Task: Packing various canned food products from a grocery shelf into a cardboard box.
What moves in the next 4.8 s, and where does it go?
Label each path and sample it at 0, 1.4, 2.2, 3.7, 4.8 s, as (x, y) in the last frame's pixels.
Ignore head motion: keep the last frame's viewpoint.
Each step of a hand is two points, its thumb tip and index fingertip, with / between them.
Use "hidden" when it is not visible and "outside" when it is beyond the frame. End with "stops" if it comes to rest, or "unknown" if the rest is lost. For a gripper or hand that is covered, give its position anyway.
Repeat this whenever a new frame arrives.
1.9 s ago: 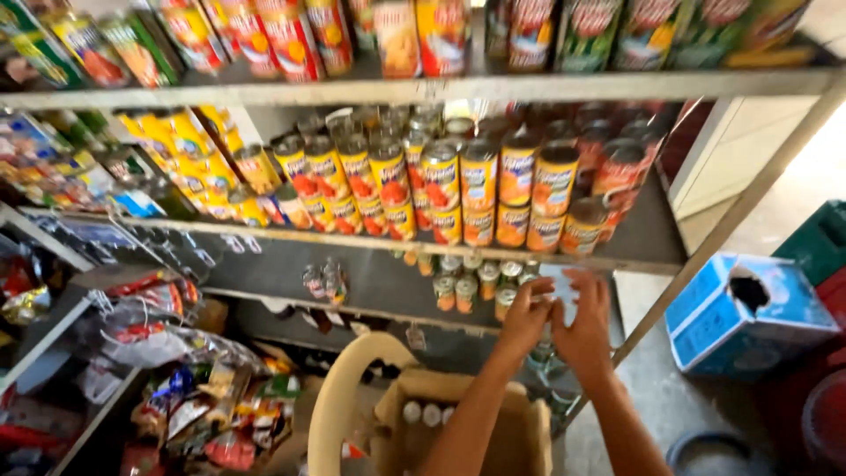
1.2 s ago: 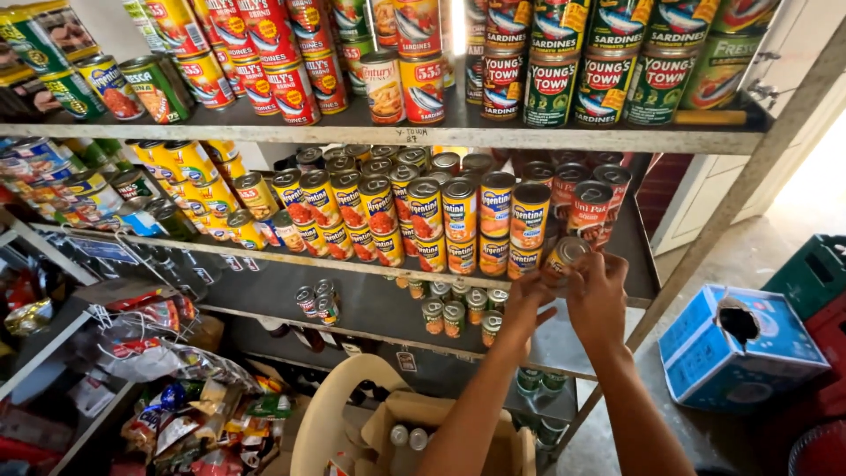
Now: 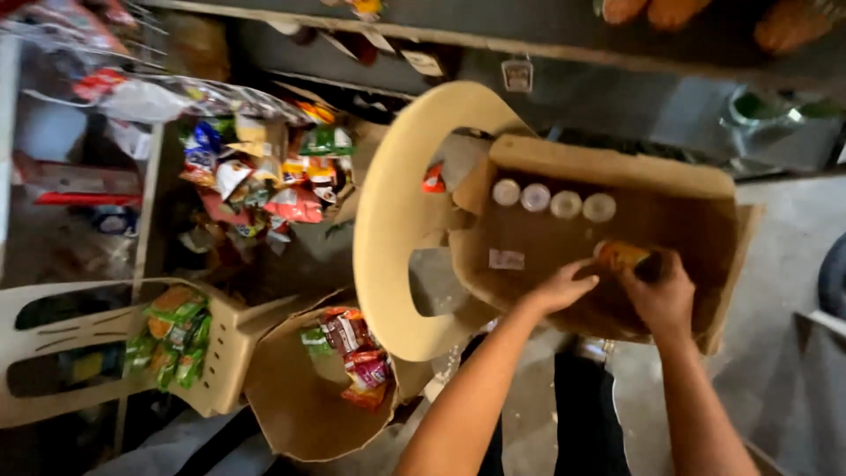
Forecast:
small silver-topped can: (566, 205) (566, 205) (566, 205) (566, 205) (570, 236)
left hand: (598, 277)/(595, 259) (699, 262)/(711, 200) outside (596, 303)/(595, 265) (517, 228)/(511, 223)
right hand: (625, 264)/(653, 247) (707, 268)/(729, 206) unknown

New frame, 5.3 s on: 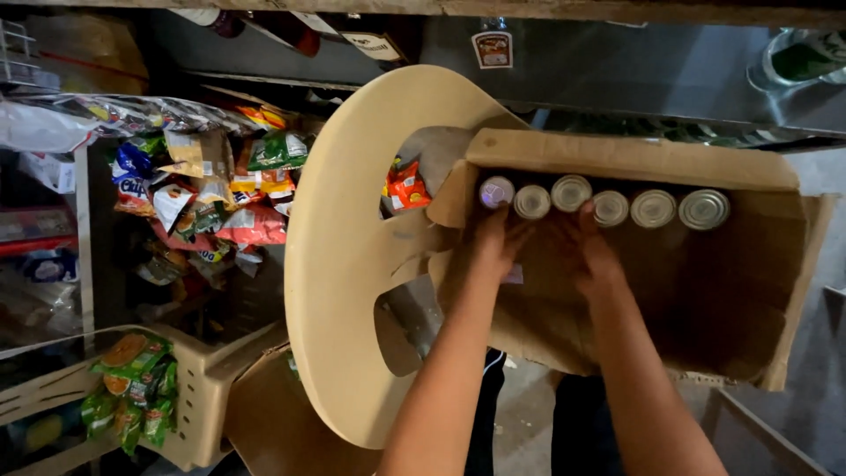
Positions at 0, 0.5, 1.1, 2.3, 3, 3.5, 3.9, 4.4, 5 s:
orange-yellow Argentina can: hidden hidden hidden outside (576, 262) (496, 258) stops
small silver-topped can: (571, 193) (565, 228) stops
left hand: (504, 208)/(509, 201) (519, 253)/(528, 248) (743, 260)/(761, 221) (812, 192)/outside (542, 295)/(532, 274) (527, 257)/(513, 246) (512, 307)/(517, 286) outside unknown
right hand: (591, 202)/(559, 207) (566, 269)/(563, 253) outside/(816, 255) unknown

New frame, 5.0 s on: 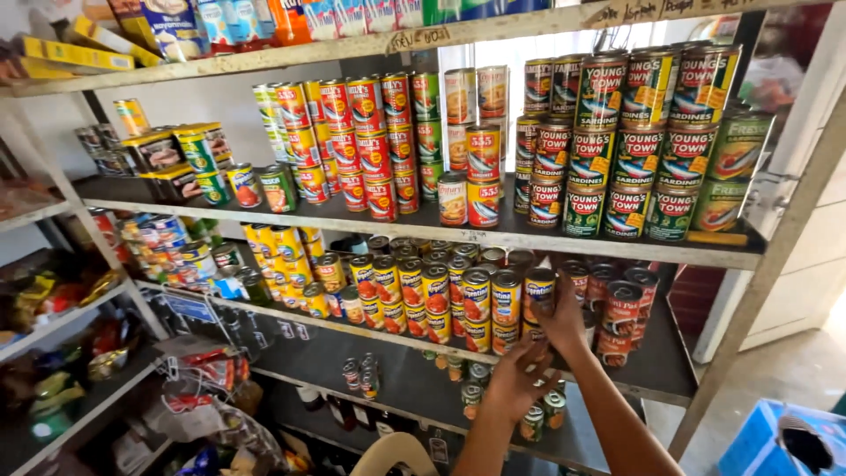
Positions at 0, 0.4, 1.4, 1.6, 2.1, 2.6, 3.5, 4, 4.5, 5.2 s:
orange-yellow Argentina can: (539, 294) (533, 330) outside outside outside outside stops
orange-yellow Argentina can: (534, 332) (534, 332) (534, 332) (534, 332) (534, 332) (534, 332) (538, 358) outside outside outside
left hand: (523, 344)/(528, 338) (502, 368)/(515, 366) outside outside outside outside (528, 403)/(531, 390) outside outside outside
right hand: (532, 303)/(562, 269) (533, 338)/(555, 314) outside outside outside outside (540, 374)/(549, 367) outside outside outside

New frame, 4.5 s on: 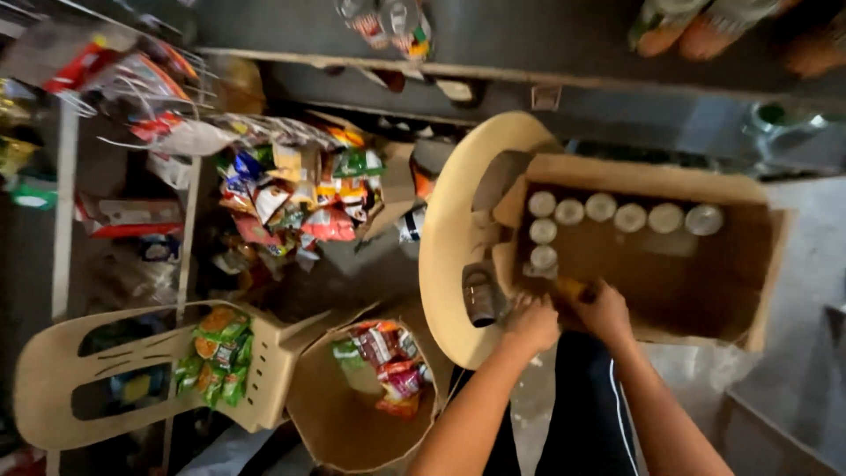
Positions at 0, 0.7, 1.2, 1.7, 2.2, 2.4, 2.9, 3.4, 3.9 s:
orange-yellow Argentina can: (571, 290) (527, 272) (526, 265) hidden hidden hidden hidden hidden (524, 323)
orange-yellow Argentina can: hidden hidden hidden hidden hidden hidden outside (783, 208) (614, 298)
left hand: (554, 321)/(543, 295) (544, 306)/(530, 270) (546, 307)/(542, 296) (531, 293)/(522, 268) (613, 245)/(608, 209) (757, 149)/(774, 68) outside (724, 152)/(778, 152) (572, 297)/(565, 278)
right hand: (566, 293)/(586, 281) (542, 272)/(552, 257) (532, 267)/(536, 242) (546, 291)/(544, 273) (615, 253)/(616, 211) (787, 150)/(800, 73) unknown

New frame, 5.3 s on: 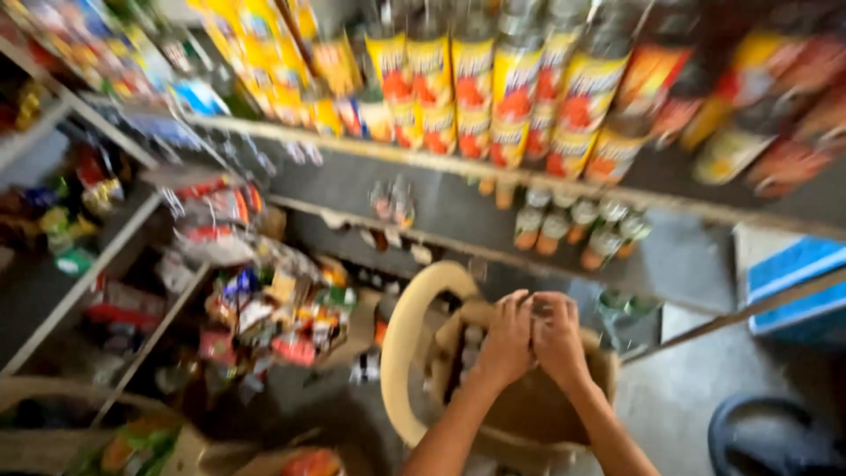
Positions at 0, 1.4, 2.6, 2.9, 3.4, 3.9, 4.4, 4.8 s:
orange-yellow Argentina can: (615, 149) (528, 378) (489, 370) stops
yellow and red Argentina can: (588, 90) (588, 90) (588, 90) (588, 90) (588, 90) (623, 125) (547, 290) (534, 398)
left hand: (537, 339)/(531, 296) (526, 347)/(538, 359) (491, 384)/(479, 351) (486, 395)/(483, 365) (549, 299)/(557, 262) (588, 203)/(595, 182) (522, 257)/(544, 258) (512, 392)/(512, 389)
right hand: (540, 321)/(540, 297) (532, 405)/(535, 355) (519, 368)/(531, 360) (517, 384)/(514, 370) (567, 285)/(569, 267) (593, 140)/(621, 97) (534, 303)/(564, 250) (531, 403)/(542, 380)

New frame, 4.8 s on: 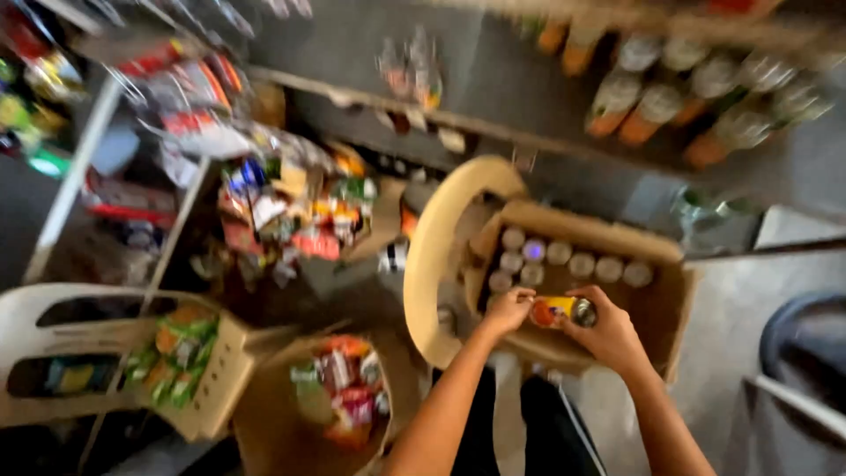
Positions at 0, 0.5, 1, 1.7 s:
yellow and red Argentina can: (562, 312) (539, 299) (524, 298) hidden
left hand: (532, 298)/(532, 294) (522, 325)/(517, 293) (522, 325)/(514, 302) (596, 210)/(616, 185)
right hand: (559, 318)/(573, 292) (529, 304)/(545, 292) (534, 294)/(544, 286) (611, 226)/(621, 193)

